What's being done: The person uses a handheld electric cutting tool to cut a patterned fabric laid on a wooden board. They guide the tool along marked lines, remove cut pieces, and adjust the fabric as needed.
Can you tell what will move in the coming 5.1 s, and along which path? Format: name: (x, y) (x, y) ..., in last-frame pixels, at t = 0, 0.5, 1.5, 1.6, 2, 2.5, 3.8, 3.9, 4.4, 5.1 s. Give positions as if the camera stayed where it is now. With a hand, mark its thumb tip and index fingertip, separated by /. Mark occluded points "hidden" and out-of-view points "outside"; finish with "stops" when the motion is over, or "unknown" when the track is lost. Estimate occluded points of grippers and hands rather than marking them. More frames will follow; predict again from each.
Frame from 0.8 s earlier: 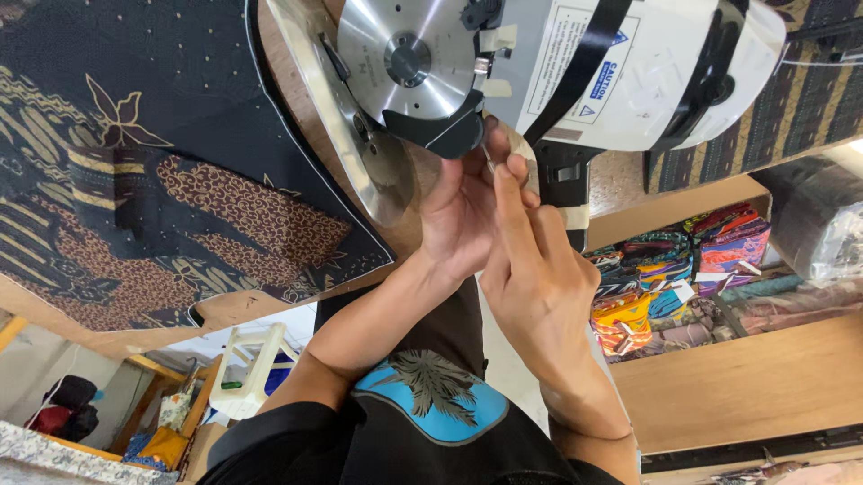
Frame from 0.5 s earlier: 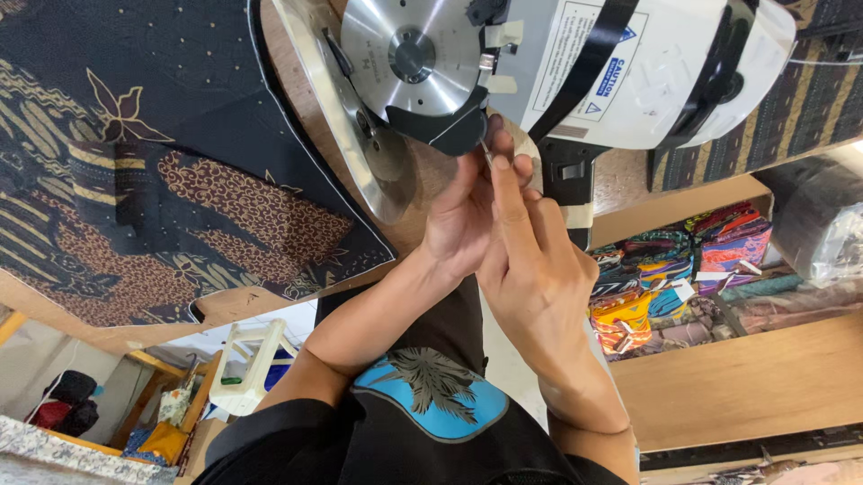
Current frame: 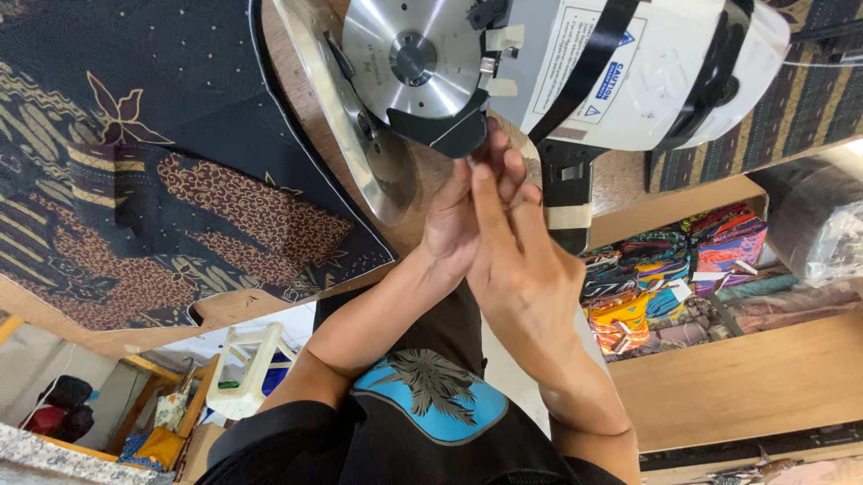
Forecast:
small metal hex key: (472, 163) (480, 156) (479, 156) (475, 161) (475, 161) (484, 159) (481, 153) (476, 164) (470, 165) (493, 151)
right hand: (501, 216)/(493, 167) (502, 214)/(497, 162) (499, 217)/(492, 166) (502, 212)/(494, 163) (499, 215)/(492, 164) (500, 216)/(497, 164) (493, 216)/(499, 163) (495, 214)/(499, 161) (491, 211)/(493, 160) (501, 206)/(511, 163)

